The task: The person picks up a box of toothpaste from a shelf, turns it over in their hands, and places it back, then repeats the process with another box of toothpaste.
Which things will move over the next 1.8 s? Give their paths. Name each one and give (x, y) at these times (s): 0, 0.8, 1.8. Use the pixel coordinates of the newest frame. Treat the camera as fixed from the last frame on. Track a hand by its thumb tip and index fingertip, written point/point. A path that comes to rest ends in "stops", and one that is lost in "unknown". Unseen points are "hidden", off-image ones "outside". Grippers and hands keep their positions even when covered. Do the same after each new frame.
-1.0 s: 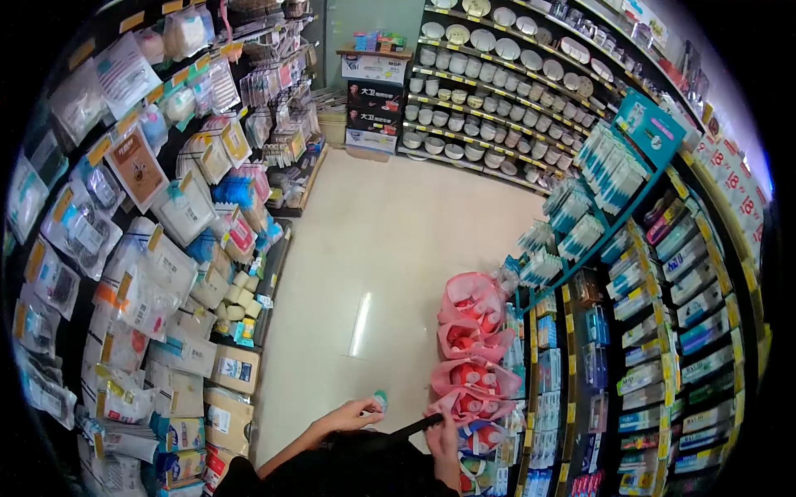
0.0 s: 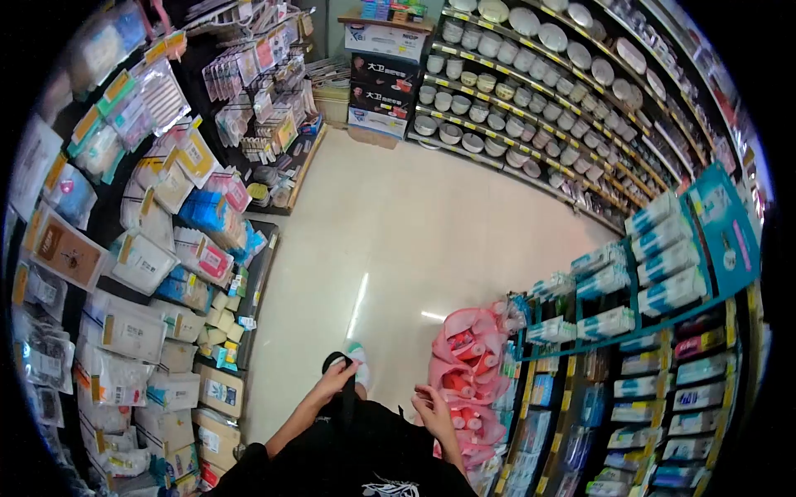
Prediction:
black strap: (345, 373) (381, 275) (367, 135)
left hand: (356, 362)/(360, 366) (373, 271)/(379, 255) (375, 138)/(373, 139)
right hand: (412, 399)/(415, 387) (406, 271)/(390, 271) (405, 129)/(404, 131)

